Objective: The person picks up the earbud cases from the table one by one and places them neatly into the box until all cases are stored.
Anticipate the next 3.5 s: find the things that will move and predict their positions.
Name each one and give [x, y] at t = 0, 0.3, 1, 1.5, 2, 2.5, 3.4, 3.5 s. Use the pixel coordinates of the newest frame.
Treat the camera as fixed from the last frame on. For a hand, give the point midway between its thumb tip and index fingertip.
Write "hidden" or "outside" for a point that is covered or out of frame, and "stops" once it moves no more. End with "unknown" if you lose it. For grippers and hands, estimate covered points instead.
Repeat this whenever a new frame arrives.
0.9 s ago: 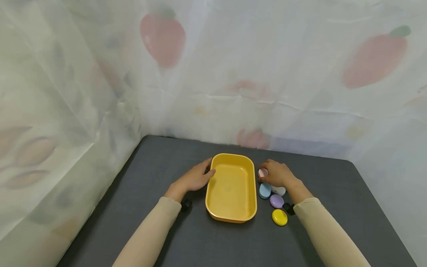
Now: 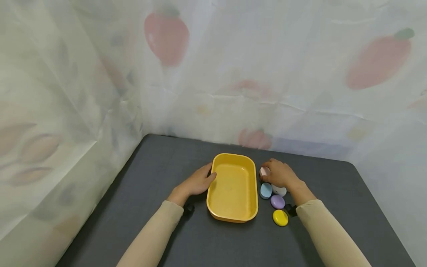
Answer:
pink earbud case: [264, 173] [265, 170] [267, 166] [265, 162] [260, 160] [256, 158] [248, 161] [247, 162]
right hand: [257, 173] [258, 170] [259, 166] [256, 162] [251, 161] [247, 160] [239, 162] [239, 163]

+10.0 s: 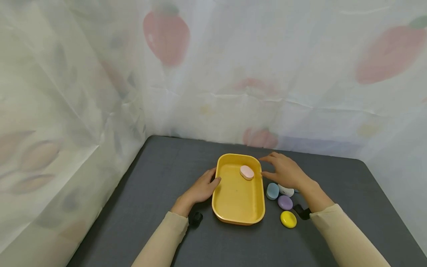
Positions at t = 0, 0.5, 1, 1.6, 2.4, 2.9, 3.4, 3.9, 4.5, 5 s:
blue earbud case: [272, 191] [272, 191] [272, 191] [272, 191] [272, 191] [272, 187] [274, 183] [273, 178] [268, 174] [262, 172]
right hand: [256, 168] [263, 175] [265, 183] [265, 191] [264, 193] [265, 188] [266, 184] [265, 178] [259, 174] [254, 173]

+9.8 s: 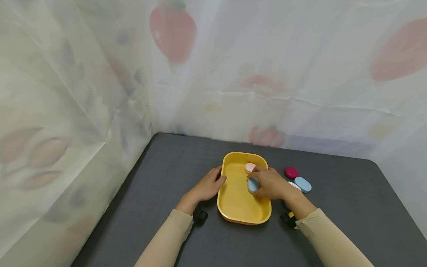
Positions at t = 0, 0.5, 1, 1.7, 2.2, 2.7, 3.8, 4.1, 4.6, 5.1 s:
right hand: [245, 188] [245, 187] [245, 185] [246, 185] [248, 181] [252, 179] [263, 181] [267, 183] [271, 188] [275, 194]

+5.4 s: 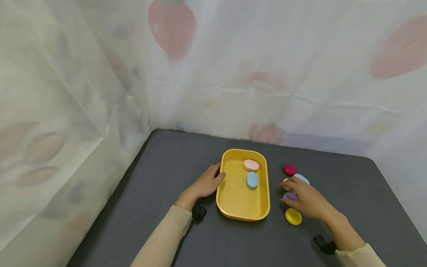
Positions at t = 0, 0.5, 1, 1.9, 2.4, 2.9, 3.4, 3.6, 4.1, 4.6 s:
purple earbud case: [290, 199] [290, 199] [290, 199] [290, 199] [289, 197] [288, 192] [286, 189] [284, 187] [280, 184] [274, 184]
right hand: [276, 195] [279, 199] [280, 200] [279, 200] [279, 198] [279, 192] [277, 189] [276, 189] [271, 185] [264, 186]

